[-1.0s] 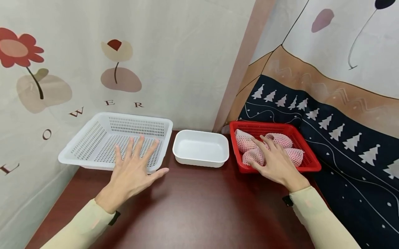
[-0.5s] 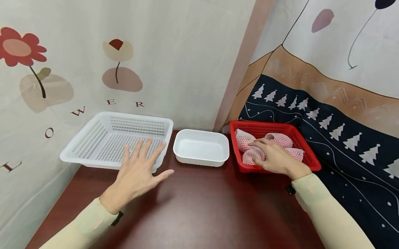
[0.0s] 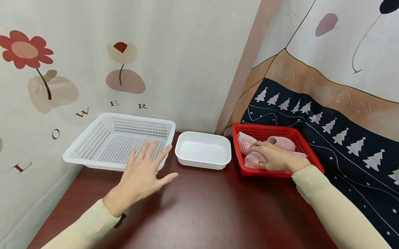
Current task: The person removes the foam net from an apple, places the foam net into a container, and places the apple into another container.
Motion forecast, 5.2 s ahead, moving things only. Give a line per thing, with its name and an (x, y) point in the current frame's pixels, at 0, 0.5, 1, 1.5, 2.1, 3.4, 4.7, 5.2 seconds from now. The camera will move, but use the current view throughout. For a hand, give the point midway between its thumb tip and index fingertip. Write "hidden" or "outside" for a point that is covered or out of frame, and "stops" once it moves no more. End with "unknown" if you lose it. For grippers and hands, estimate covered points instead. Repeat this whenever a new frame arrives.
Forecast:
left hand: (167, 160) (172, 162) (176, 164) (181, 165) (184, 167) (195, 169) (201, 169) (204, 169)

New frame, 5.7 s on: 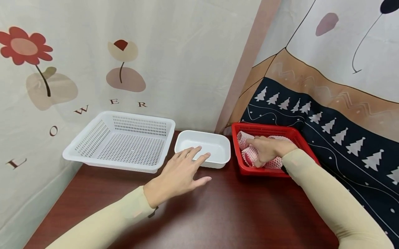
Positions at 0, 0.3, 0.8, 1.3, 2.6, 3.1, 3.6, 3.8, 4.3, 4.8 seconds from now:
red apple: (251, 156) (250, 154) (248, 151) (245, 153) (231, 155) (227, 155) (223, 156) (222, 156) (220, 156) (218, 157)
white foam net: (251, 155) (250, 153) (249, 151) (245, 152) (232, 154) (228, 154) (225, 156) (224, 155) (222, 156) (220, 157)
left hand: (205, 166) (207, 166) (211, 164) (216, 163) (215, 160) (213, 157) (213, 157) (212, 158) (211, 160) (211, 162)
right hand: (245, 157) (244, 154) (241, 153) (237, 153) (224, 155) (219, 155) (214, 156) (214, 156) (212, 155) (209, 155)

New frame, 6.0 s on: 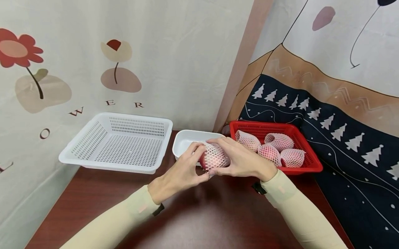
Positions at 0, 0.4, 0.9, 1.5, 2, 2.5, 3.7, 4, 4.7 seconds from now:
red apple: (211, 157) (208, 156) (204, 157) (201, 157) (200, 157) (199, 157) (193, 158) (191, 157) (188, 155)
white foam net: (214, 157) (212, 156) (210, 156) (207, 156) (206, 156) (206, 156) (207, 155) (209, 154) (212, 149)
left hand: (206, 163) (201, 161) (199, 160) (196, 160) (195, 160) (194, 160) (190, 159) (189, 158) (185, 157)
right hand: (203, 158) (205, 156) (203, 157) (207, 156) (209, 157) (210, 158) (212, 155) (214, 153) (218, 146)

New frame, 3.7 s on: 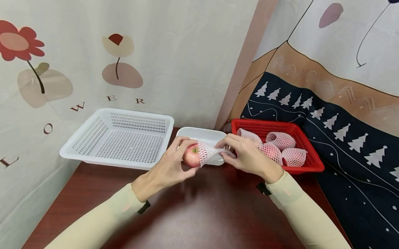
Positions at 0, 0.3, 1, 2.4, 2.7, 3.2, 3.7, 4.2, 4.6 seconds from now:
red apple: (194, 156) (192, 155) (190, 153) (187, 154) (186, 154) (187, 155) (184, 154) (182, 152) (180, 152)
white foam net: (208, 153) (211, 152) (214, 147) (219, 135) (217, 137) (216, 142) (215, 147) stops
left hand: (191, 156) (190, 155) (186, 154) (183, 155) (183, 155) (183, 156) (181, 155) (179, 154) (177, 153)
right hand: (213, 152) (215, 150) (220, 144) (220, 130) (218, 130) (216, 132) (217, 136) (220, 133) (220, 134)

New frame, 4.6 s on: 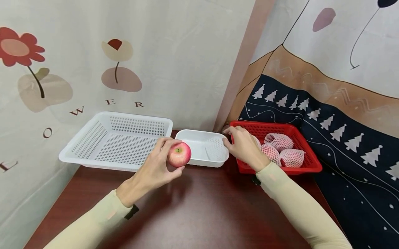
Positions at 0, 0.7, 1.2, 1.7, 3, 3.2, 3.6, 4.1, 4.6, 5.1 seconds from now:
red apple: (179, 154) (178, 150) (174, 148) (170, 144) (160, 129) (158, 127) (157, 125) (154, 125) (155, 125) (157, 127)
left hand: (176, 156) (175, 152) (171, 149) (167, 144) (156, 130) (154, 128) (152, 126) (149, 126) (150, 125) (152, 128)
right hand: (219, 136) (221, 147) (219, 151) (216, 153) (208, 161) (206, 163) (203, 164) (199, 166) (193, 168) (186, 170)

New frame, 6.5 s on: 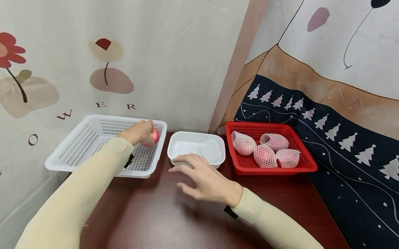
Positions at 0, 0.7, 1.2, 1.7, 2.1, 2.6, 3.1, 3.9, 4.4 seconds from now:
red apple: (152, 136) (151, 143) stops
left hand: (147, 139) (146, 142) (146, 138) (147, 139) (148, 147) (147, 155) (147, 157) (153, 160) (156, 164)
right hand: (168, 179) (165, 182) (164, 183) (168, 182) (175, 179) (184, 174) (193, 167) (209, 155) (218, 146)

